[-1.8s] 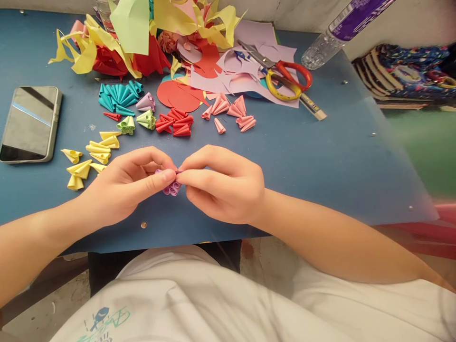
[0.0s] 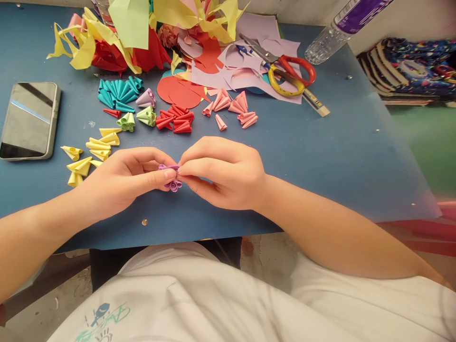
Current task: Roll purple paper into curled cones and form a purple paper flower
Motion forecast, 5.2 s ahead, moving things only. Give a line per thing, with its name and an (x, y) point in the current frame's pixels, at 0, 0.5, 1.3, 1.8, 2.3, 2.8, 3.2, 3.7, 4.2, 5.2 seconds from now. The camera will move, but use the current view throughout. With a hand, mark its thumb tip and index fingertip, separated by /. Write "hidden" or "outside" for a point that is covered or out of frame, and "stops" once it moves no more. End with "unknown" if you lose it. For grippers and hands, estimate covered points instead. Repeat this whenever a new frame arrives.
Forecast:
purple paper flower: (172, 179) (177, 178) (173, 177) (174, 183) (174, 171) (174, 167) (175, 172) (170, 180) (170, 185) (173, 185)
left hand: (183, 175)/(179, 174) (186, 177)/(183, 169) (180, 173)/(174, 167) (185, 182)/(178, 177) (179, 167)/(165, 164) (175, 170)/(172, 162) (181, 181)/(173, 172) (185, 183)/(172, 175) (187, 189)/(174, 181) (177, 172)/(171, 179)
right hand: (185, 172)/(180, 178) (186, 169)/(184, 181) (178, 174)/(182, 173) (182, 178)/(176, 178) (175, 184)/(180, 173) (178, 172)/(179, 164) (174, 181)/(185, 180) (186, 174)/(179, 188) (178, 180)/(179, 182) (180, 176)/(177, 171)

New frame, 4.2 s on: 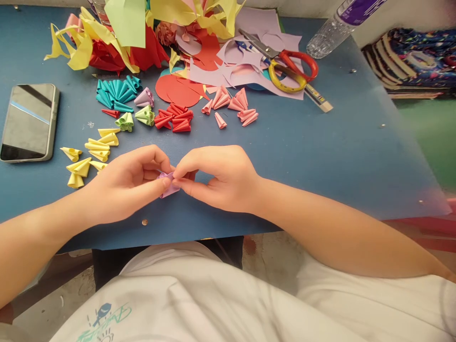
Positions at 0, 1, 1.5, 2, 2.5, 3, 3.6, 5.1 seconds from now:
left hand: (186, 189)/(173, 181) (176, 172)/(170, 178) (173, 180)/(169, 185) (173, 177)/(168, 186) (173, 178)/(168, 186) (173, 180)/(165, 188) (173, 178)/(167, 185) (176, 179)/(171, 176)
right hand: (176, 180)/(178, 182) (179, 175)/(175, 171) (175, 182)/(180, 174) (182, 176)/(173, 177) (177, 181)/(178, 184) (184, 177)/(184, 183) (184, 176)/(182, 180) (191, 170)/(193, 184)

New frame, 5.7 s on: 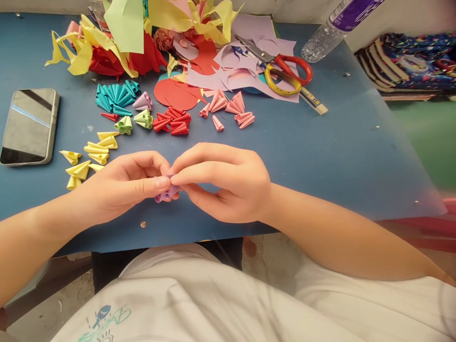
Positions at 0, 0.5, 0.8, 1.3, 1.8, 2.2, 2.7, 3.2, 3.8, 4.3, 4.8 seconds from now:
purple paper flower: (168, 191) (174, 189) (168, 190) (166, 198) (167, 182) (169, 163) (167, 158) (166, 158) (164, 157) (165, 155) (172, 164)
left hand: (175, 181)/(173, 185) (181, 183)/(179, 182) (179, 179)/(175, 184) (179, 186)/(174, 189) (180, 185)/(164, 176) (174, 173)/(166, 155) (171, 167)/(165, 156) (163, 171)/(158, 152) (159, 173)/(165, 150) (161, 172)/(170, 137) (171, 168)/(170, 160)
right hand: (184, 181)/(176, 193) (182, 176)/(181, 188) (183, 179)/(177, 193) (175, 194)/(171, 189) (168, 200)/(179, 182) (173, 178)/(176, 158) (174, 175)/(173, 165) (172, 179)/(174, 159) (176, 180)/(173, 160) (173, 181)/(175, 156) (173, 179)/(173, 162)

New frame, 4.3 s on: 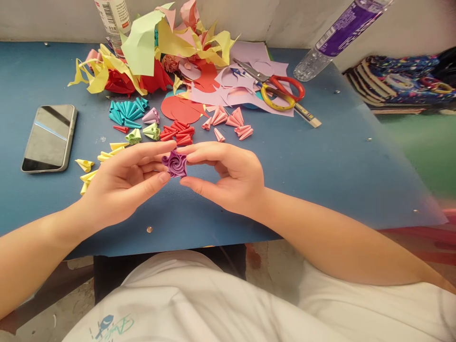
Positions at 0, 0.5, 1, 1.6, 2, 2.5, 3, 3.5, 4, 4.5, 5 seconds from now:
left hand: (171, 179)/(181, 149) (179, 176)/(179, 169) (175, 180)/(179, 153) (172, 177)/(172, 156) (173, 181)/(173, 151) (168, 180)/(167, 151) (178, 184)/(175, 162) (171, 181)/(169, 152) (168, 183)/(169, 145) (164, 178)/(168, 143) (176, 181)/(178, 164)
right hand: (181, 187)/(184, 165) (180, 186)/(182, 170) (185, 178)/(177, 170) (189, 178)/(182, 165) (188, 180)/(184, 160) (186, 183)/(191, 160) (182, 185)/(190, 172) (186, 187)/(197, 163) (186, 186)/(198, 157) (184, 187)/(199, 157) (177, 201)/(182, 175)

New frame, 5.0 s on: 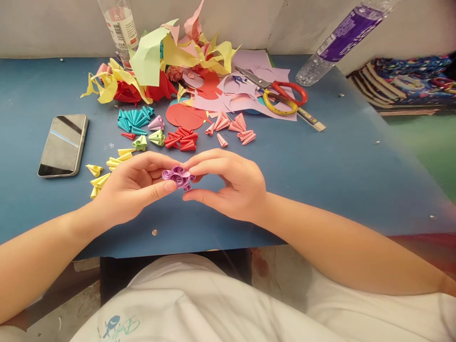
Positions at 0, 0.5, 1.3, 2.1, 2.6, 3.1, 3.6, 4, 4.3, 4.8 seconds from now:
purple paper flower: (179, 178) (182, 174) (184, 179) (187, 183) (188, 181) (187, 180) (185, 186) (184, 190) (187, 191) (171, 170)
left hand: (181, 185)/(183, 169) (185, 180)/(186, 168) (183, 189)/(182, 176) (181, 190)/(193, 180) (184, 186)/(192, 175) (188, 178)/(193, 174) (188, 182)/(193, 185) (190, 190)/(190, 193) (192, 186)/(192, 194) (175, 174)/(173, 162)
right hand: (182, 205)/(187, 180) (183, 193)/(187, 177) (185, 189)/(191, 181) (184, 195)/(195, 188) (185, 195)/(196, 183) (187, 181)/(191, 179) (187, 193)/(189, 187) (192, 186)/(186, 190) (196, 184)/(190, 192) (182, 200)/(190, 176)

